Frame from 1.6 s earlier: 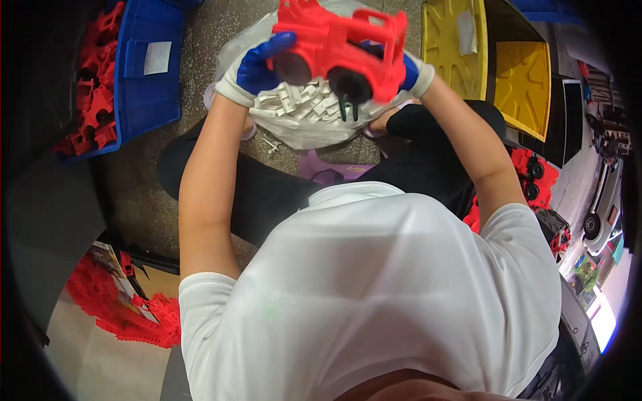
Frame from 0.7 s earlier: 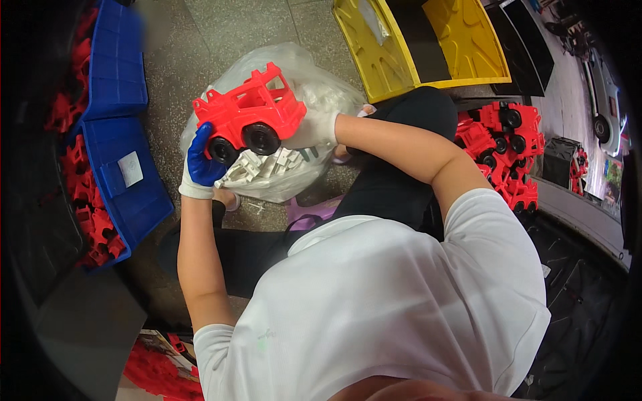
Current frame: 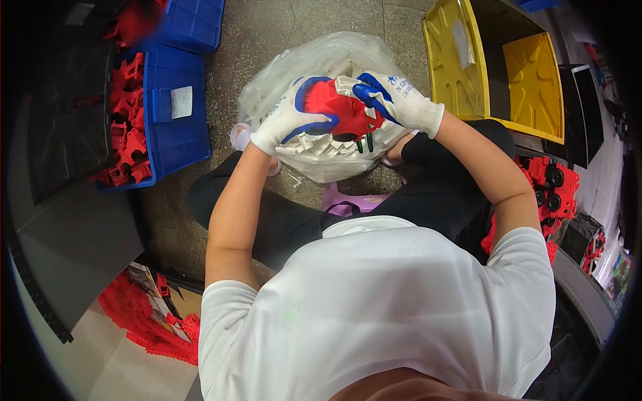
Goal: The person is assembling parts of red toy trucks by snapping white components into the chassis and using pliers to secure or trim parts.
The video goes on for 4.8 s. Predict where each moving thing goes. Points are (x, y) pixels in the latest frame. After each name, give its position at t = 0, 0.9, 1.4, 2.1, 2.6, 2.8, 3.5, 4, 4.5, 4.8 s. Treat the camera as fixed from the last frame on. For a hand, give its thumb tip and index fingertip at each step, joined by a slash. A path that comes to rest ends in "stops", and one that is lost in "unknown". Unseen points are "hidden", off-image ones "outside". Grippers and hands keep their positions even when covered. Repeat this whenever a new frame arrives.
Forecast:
red toy truck: (341, 110) (342, 125) (325, 110) (326, 118) (317, 79) (296, 63) (295, 60) (298, 61) stops
red toy truck: hidden hidden hidden hidden hidden hidden hidden (570, 165) (256, 85) (255, 92)
white plastic ladder piece: (348, 86) (344, 96) (337, 107) (336, 112) (295, 65) (278, 54) (287, 43) hidden hidden hidden
left hand: (331, 119)/(327, 83) (340, 125)/(331, 99) (334, 132)/(334, 85) (328, 139)/(330, 96) (304, 75)/(319, 81) (293, 59)/(305, 64) (288, 62)/(288, 63) (371, 66)/(370, 31) (244, 92)/(238, 78) (238, 95)/(231, 84)
right hand: (356, 93)/(361, 93) (355, 100)/(349, 95) (351, 119)/(348, 97) (358, 135)/(347, 94) (362, 89)/(368, 60) (360, 107)/(363, 79) (566, 138)/(571, 144) (572, 176)/(579, 165) (338, 62)/(336, 61) (340, 114)/(328, 110)

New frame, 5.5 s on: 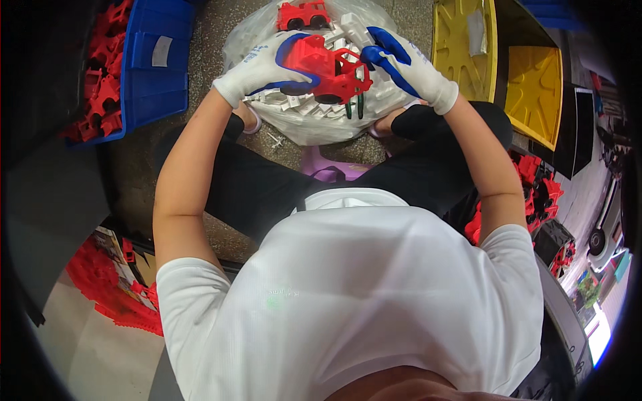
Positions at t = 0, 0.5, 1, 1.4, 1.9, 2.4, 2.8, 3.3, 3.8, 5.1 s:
red toy truck: (326, 70) (332, 79) (338, 84) (336, 94) (334, 101) (323, 80) (321, 94) (270, 21) (292, 18) (281, 21)
red toy truck: hidden hidden hidden hidden hidden hidden hidden hidden (537, 166) (374, 76)
white plastic ladder piece: (371, 54) (343, 47) (342, 59) (339, 63) (336, 67) (328, 75) (325, 82) hidden hidden hidden
left hand: (306, 80)/(307, 38) (319, 84)/(319, 44) (327, 88)/(321, 48) (337, 94)/(328, 61) (327, 98)/(331, 84) (324, 99)/(339, 56) (312, 108)/(324, 67) (259, 30)/(268, 36) outside/(300, 1) (307, 35)/(343, 27)
right hand: (367, 55)/(365, 33) (357, 59)/(354, 45) (358, 65)/(355, 53) (359, 76)/(349, 62) (350, 80)/(342, 69) (345, 97)/(347, 62) (345, 105)/(339, 70) (569, 98)/(579, 98) (538, 163)/(552, 169) (456, 73)/(440, 48)

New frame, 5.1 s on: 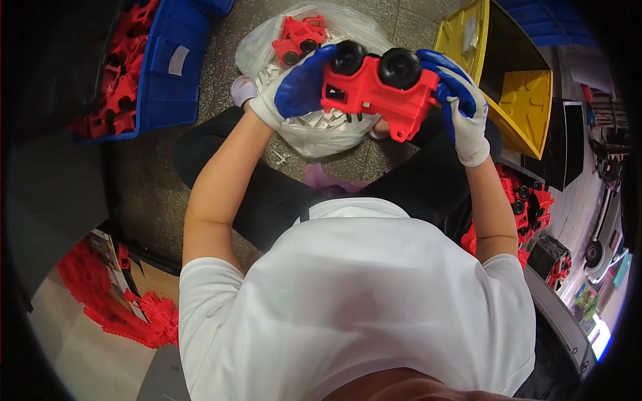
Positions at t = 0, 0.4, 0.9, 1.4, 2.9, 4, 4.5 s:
red toy truck: (379, 90) (386, 72) (361, 63) (337, 56) (273, 10) (367, 86) (357, 94)
white plastic ladder piece: hidden hidden hidden hidden (318, 79) (374, 65) (367, 74)
left hand: (324, 54)/(353, 49) (339, 92)/(342, 29) (303, 13)/outside (321, 36)/(319, 5) outside (354, 90)/(359, 50) (349, 96)/(351, 62)
right hand: (447, 86)/(434, 66) (422, 96)/(415, 75) outside/(342, 18) (359, 60)/(343, 38) (313, 88)/(329, 73) (395, 74)/(388, 57) (383, 97)/(379, 78)

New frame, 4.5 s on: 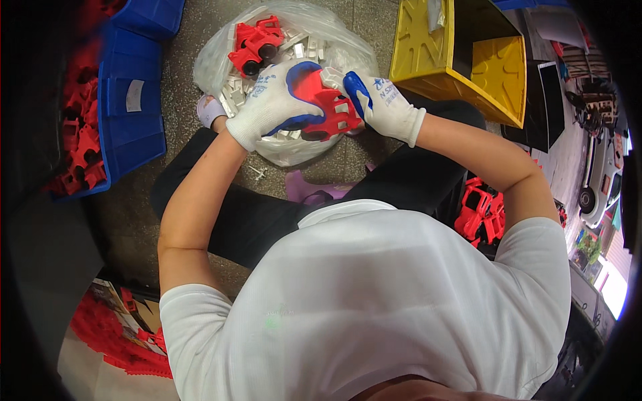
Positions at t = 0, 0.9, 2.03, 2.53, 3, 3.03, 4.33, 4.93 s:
red toy truck: (327, 104) (323, 98) (324, 33) (318, 37) (283, 43) stops
red toy truck: hidden hidden hidden (520, 166) (480, 81) (447, 74) (270, 52) (325, 97)
white plastic ladder piece: (334, 78) (323, 98) (299, 20) (291, 23) hidden hidden hidden (307, 20)
white plastic ladder piece: hidden hidden hidden hidden hidden hidden (318, 79) (349, 61)
left hand: (320, 110)/(315, 70) (324, 117)/(338, 68) (319, 37)/(312, 16) (311, 44)/(308, 26) (380, 42)/outside (369, 53)/outside (223, 44)/(243, 28) (310, 105)/(306, 60)
right hand: (356, 101)/(348, 80) (349, 117)/(349, 76) (542, 111)/(542, 116) (532, 163)/(532, 156) (484, 61)/(476, 39) (454, 50)/(446, 28) (305, 77)/(297, 68) (361, 72)/(345, 43)

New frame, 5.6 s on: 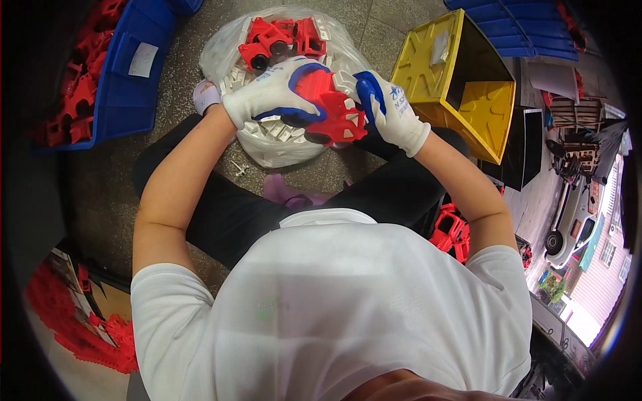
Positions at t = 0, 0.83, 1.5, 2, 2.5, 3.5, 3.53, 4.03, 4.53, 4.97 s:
red toy truck: (329, 107) (329, 110) (340, 100) (255, 42) (233, 60) (243, 56) (244, 56) (263, 48) stops
red toy truck: hidden hidden hidden hidden hidden (349, 114) (337, 112) (226, 38) (270, 57) (318, 80)
white plastic ladder piece: (347, 85) (337, 68) (344, 92) (248, 65) (212, 59) (220, 56) (220, 55) (230, 51) stops
white plastic ladder piece: hidden hidden hidden hidden hidden hidden hidden hidden (304, 101) (367, 55)
left hand: (318, 112)/(323, 69) (320, 95)/(327, 85) (330, 120)/(340, 73) (254, 51)/(243, 47) (233, 65)/(238, 74) (313, 46)/(342, 28) (299, 49)/(327, 30) (192, 17)/(200, 4) (239, 45)/(244, 21) (308, 69)/(323, 33)
right hand: (364, 98)/(363, 74) (349, 83)/(346, 74) (355, 110)/(359, 79) (421, 61)/(439, 43) (476, 201)/(486, 195) (395, 124)/(354, 32) (379, 118)/(335, 27) (295, 95)/(293, 115) (288, 101)/(288, 105) (375, 71)/(369, 62)

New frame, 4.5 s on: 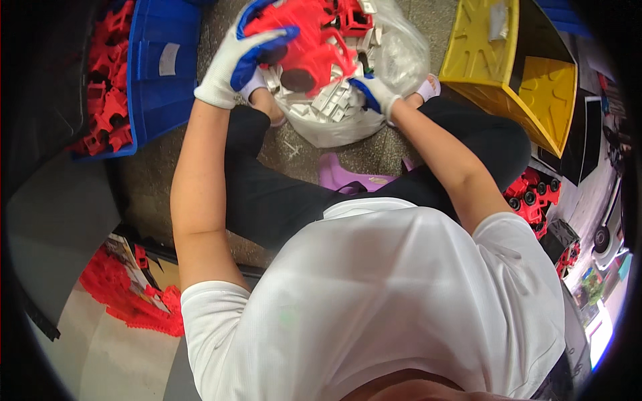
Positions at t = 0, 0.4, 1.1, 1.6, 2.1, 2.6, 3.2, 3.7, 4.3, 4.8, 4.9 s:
red toy truck: (306, 45) (366, 74) (386, 89) (389, 91) (388, 99) (391, 83) (395, 93) (388, 92) (412, 89) (407, 87) (405, 85)
white plastic ladder piece: (358, 76) (423, 45) (438, 58) (436, 64) (404, 34) (436, 51) (436, 63) (414, 45) (415, 95) stops
left hand: (265, 38)/(265, 7) (352, 63)/(363, 15) (380, 79)/(388, 23) (391, 82)/(389, 26) (379, 70)/(375, 34) (390, 77)/(380, 19) (399, 83)/(387, 28) (384, 65)/(377, 31) (397, 120)/(423, 42) (404, 117)/(418, 57) (401, 114)/(416, 57)
right hand: (340, 77)/(341, 80) (434, 68)/(426, 51) (456, 73)/(437, 60) (454, 59)/(421, 67) (417, 68)/(414, 35) (453, 70)/(445, 46) (436, 86)/(422, 77) (428, 66)/(418, 53) (427, 120)/(445, 74) (435, 124)/(441, 72) (435, 121)/(440, 70)

